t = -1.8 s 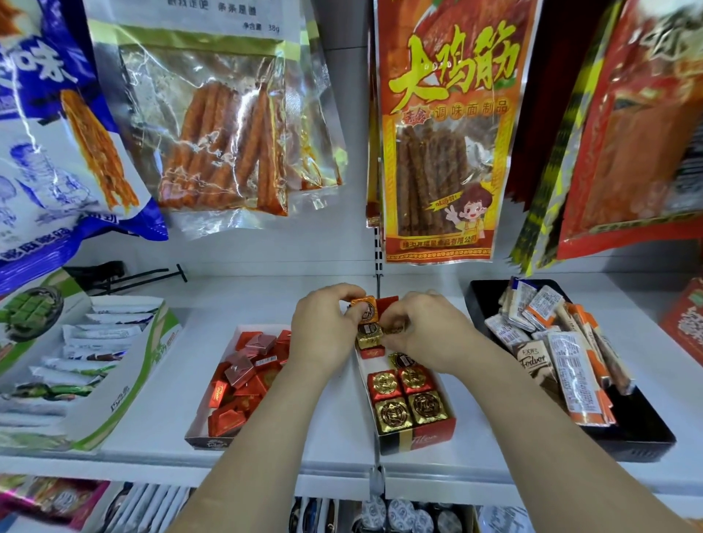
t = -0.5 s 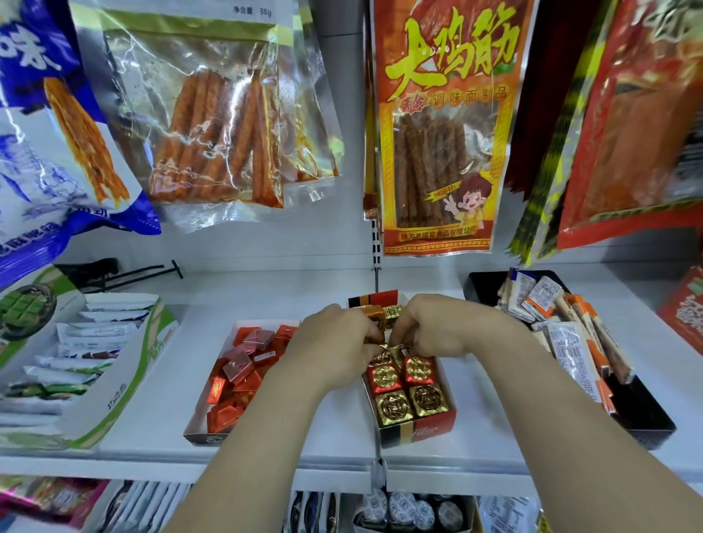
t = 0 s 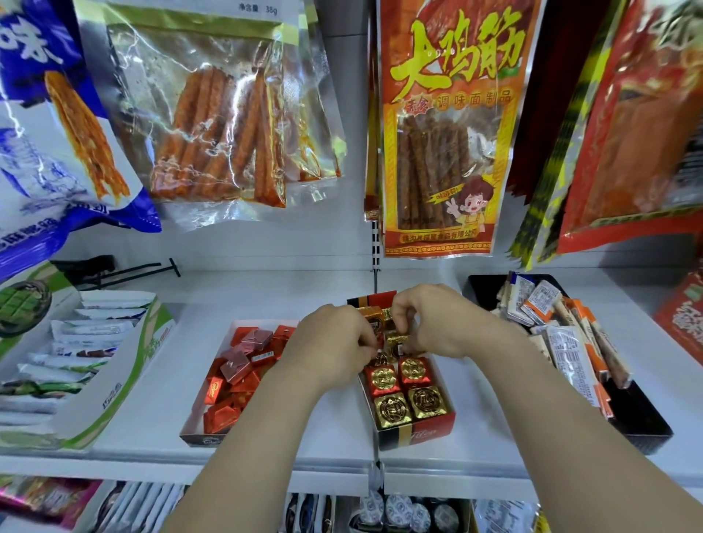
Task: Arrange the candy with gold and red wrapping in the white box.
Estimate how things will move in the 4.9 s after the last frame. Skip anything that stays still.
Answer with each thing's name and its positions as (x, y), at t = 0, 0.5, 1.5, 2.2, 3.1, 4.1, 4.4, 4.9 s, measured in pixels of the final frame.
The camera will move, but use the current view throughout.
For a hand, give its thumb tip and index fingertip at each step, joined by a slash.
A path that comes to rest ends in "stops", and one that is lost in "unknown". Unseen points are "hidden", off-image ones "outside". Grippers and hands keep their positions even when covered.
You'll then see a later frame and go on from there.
gold foil square candy: (390, 316) (390, 316) (393, 314) (412, 298) (401, 349) stops
gold foil square candy: hidden hidden (359, 314) hidden (367, 317) (377, 352) stops
left hand: (374, 343)/(379, 347) (405, 358)/(400, 362) (364, 304)/(367, 292) (391, 317)/(389, 304) (354, 313)/(369, 300) (379, 334)/(387, 325) (376, 339)/(385, 332) (386, 362)/(390, 325)
right hand: (402, 346)/(402, 332) (401, 355)/(396, 349) (394, 315)/(381, 295) (413, 293)/(411, 286) (401, 329)/(390, 332) (398, 349)/(381, 326) (405, 347)/(384, 333) (420, 367)/(391, 328)

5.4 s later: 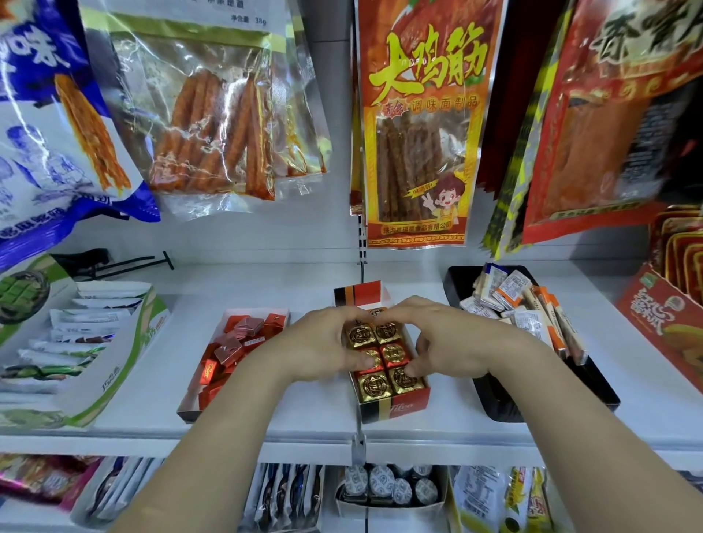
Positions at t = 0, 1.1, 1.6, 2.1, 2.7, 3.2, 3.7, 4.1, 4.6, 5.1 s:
red and black box of gold-wrapped candies: (382, 355) (382, 355) (382, 355) (382, 355) (382, 355) (382, 355) (382, 355) (382, 353) (392, 351) (413, 337)
orange foil square candy: hidden hidden (372, 311) (370, 292) (374, 308) (374, 317) stops
red-orange foil square candy: hidden (359, 321) (358, 321) (347, 297) (353, 320) stops
left hand: (377, 359)/(379, 312) (349, 311)/(363, 314) (344, 322)/(360, 316) (358, 313)/(358, 294) (351, 310)/(357, 308) (352, 323)/(359, 313) (354, 319)/(360, 312) (351, 304)/(356, 279) (373, 331)/(361, 321) (371, 331)/(393, 322)
right hand: (400, 366)/(365, 312) (376, 303)/(362, 297) (378, 315)/(372, 308) (371, 299)/(367, 283) (370, 320)/(373, 299) (368, 320)/(369, 312) (379, 310)/(369, 312) (388, 304)/(373, 286) (416, 333)/(418, 348) (369, 364)/(433, 321)

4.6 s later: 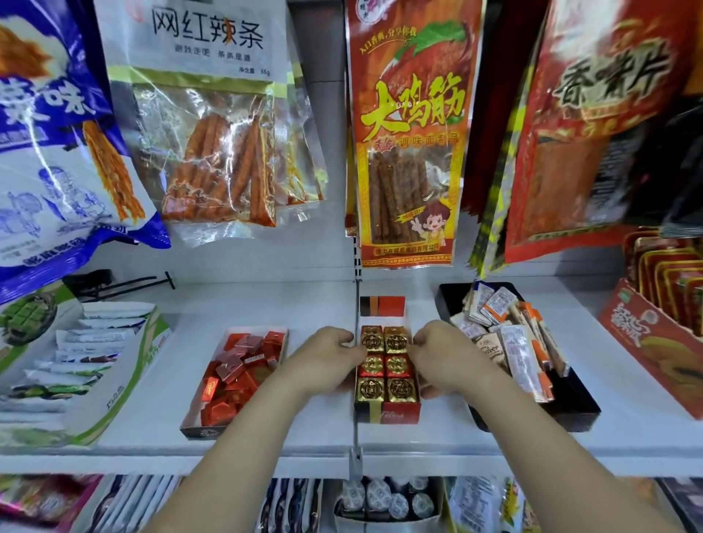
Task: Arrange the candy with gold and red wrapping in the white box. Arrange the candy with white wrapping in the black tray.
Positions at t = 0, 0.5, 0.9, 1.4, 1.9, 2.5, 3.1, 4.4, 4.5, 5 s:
red and black box of gold-wrapped candies: (386, 365) (404, 350) (374, 340) (311, 318) (298, 325) (304, 325) (293, 335) (216, 373) stops
white-lined box of red-wrapped candies: (236, 381) (236, 381) (249, 378) (255, 414) (333, 430) (362, 404) (362, 382) (380, 379) stops
left hand: (368, 346)/(356, 337) (366, 346)/(386, 338) (284, 395)/(240, 342) (266, 447)/(250, 359) (322, 479)/(343, 366) (309, 346)/(331, 286) (315, 340)/(286, 309) (370, 395)/(355, 361) (381, 401)/(367, 360) (383, 396)/(383, 389)
right hand: (408, 347)/(411, 362) (364, 378)/(425, 335) (353, 362)/(394, 330) (297, 340)/(329, 301) (348, 333)/(347, 289) (392, 455)/(357, 339) (404, 366)/(382, 312) (381, 393)/(373, 357) (389, 392)/(381, 360) (393, 402)/(403, 385)

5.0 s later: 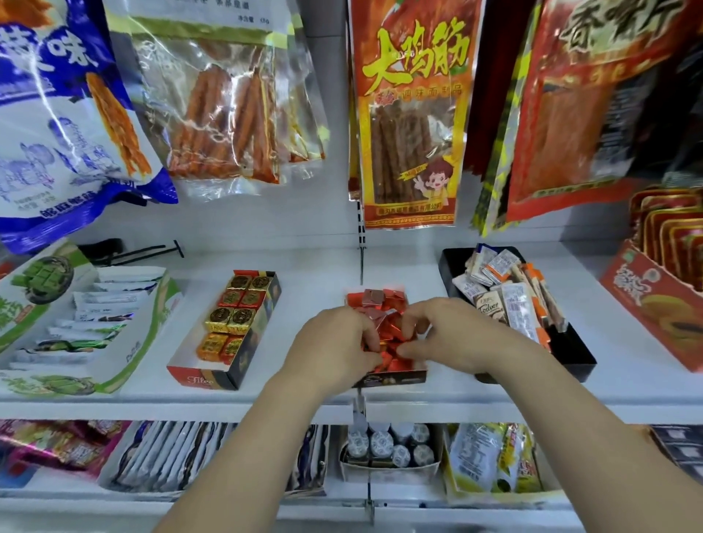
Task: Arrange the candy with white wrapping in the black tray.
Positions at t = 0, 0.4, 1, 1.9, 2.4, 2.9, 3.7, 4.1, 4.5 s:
red square candy with gold emblem: hidden (374, 343) (358, 289) hidden hidden hidden hidden hidden hidden
red square candy with gold emblem: (398, 347) (401, 342) (401, 303) (393, 307) stops
red square candy with gold emblem: hidden hidden (400, 363) (400, 363) (402, 363) (403, 363) hidden hidden (381, 363)
left hand: (385, 350)/(385, 343) (378, 340)/(357, 351) (356, 286)/(359, 274) (406, 360)/(408, 349) (402, 356)/(401, 340) (386, 342)/(393, 340) (364, 363)/(370, 359) (364, 365)/(365, 354) (360, 346)/(371, 331)
right hand: (394, 354)/(405, 340) (397, 351)/(411, 346) (398, 298)/(397, 300) (401, 295)/(396, 290) (425, 329)/(413, 337) (402, 358)/(399, 349) (388, 354)/(395, 351) (374, 358)/(387, 360) (384, 358)/(390, 354)

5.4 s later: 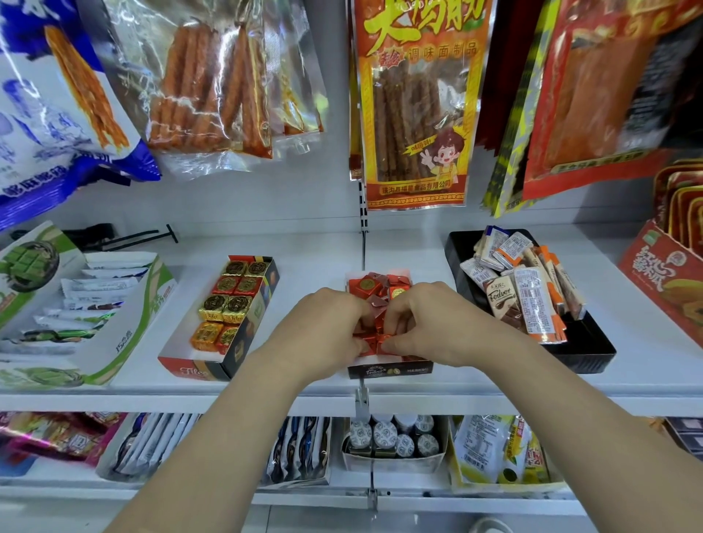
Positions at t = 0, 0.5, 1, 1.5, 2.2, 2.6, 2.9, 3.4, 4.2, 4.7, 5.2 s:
red square candy with gold emblem: (398, 292) (399, 294) (400, 295) (401, 297) (411, 335) (414, 350) stops
left hand: (367, 341)/(376, 325) (371, 352)/(369, 335) (371, 355)/(378, 349) (392, 322)/(389, 285) (366, 304)/(374, 286) (367, 305)/(382, 290) (400, 327)/(398, 304) (402, 319)/(397, 308) (388, 331)/(395, 325) (387, 318)/(394, 321) (389, 330)/(391, 334)
right hand: (379, 344)/(388, 341) (376, 358)/(389, 342) (400, 321)/(388, 323) (403, 309)/(394, 279) (416, 343)/(392, 321) (427, 332)/(387, 346) (417, 305)/(399, 306) (403, 319)/(389, 297) (404, 349)/(395, 340) (398, 318)/(387, 297) (394, 325)/(389, 302)

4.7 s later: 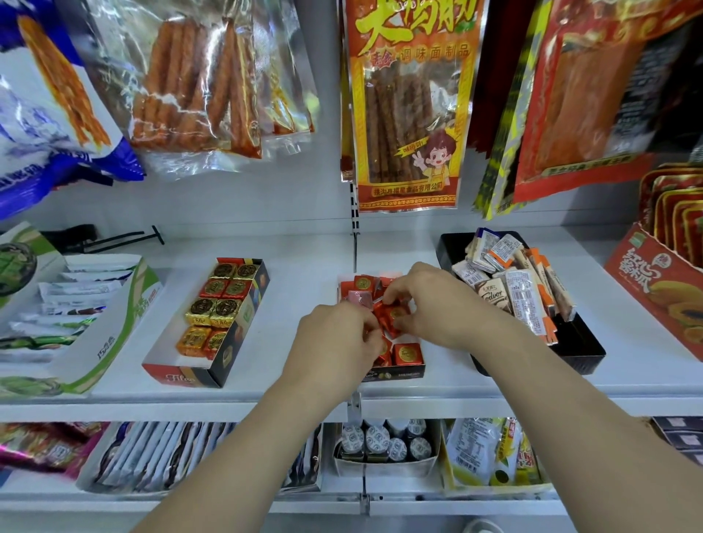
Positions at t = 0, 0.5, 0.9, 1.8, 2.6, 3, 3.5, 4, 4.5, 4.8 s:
red square candy with gold emblem: (395, 319) (393, 315) (380, 315) (372, 332) hidden hidden (379, 338) stops
red square candy with gold emblem: hidden hidden hidden hidden (394, 323) (389, 318) (392, 297) (399, 323) (403, 327) (403, 332)
left hand: (380, 321)/(386, 324) (382, 333)/(384, 337) (357, 304)/(360, 311) (359, 341)/(370, 339) (384, 336)/(379, 330) (398, 326)/(397, 304) (400, 295)/(400, 299) (381, 334)/(389, 317) (383, 334)/(384, 317) (374, 340)/(386, 319)
right hand: (390, 320)/(379, 299) (386, 328)/(382, 304) (367, 330)/(370, 305) (381, 334)/(370, 331) (392, 333)/(383, 308) (384, 323)/(384, 301) (398, 305)/(393, 296) (396, 315)/(388, 310) (398, 314)/(387, 315) (399, 321)/(387, 319)

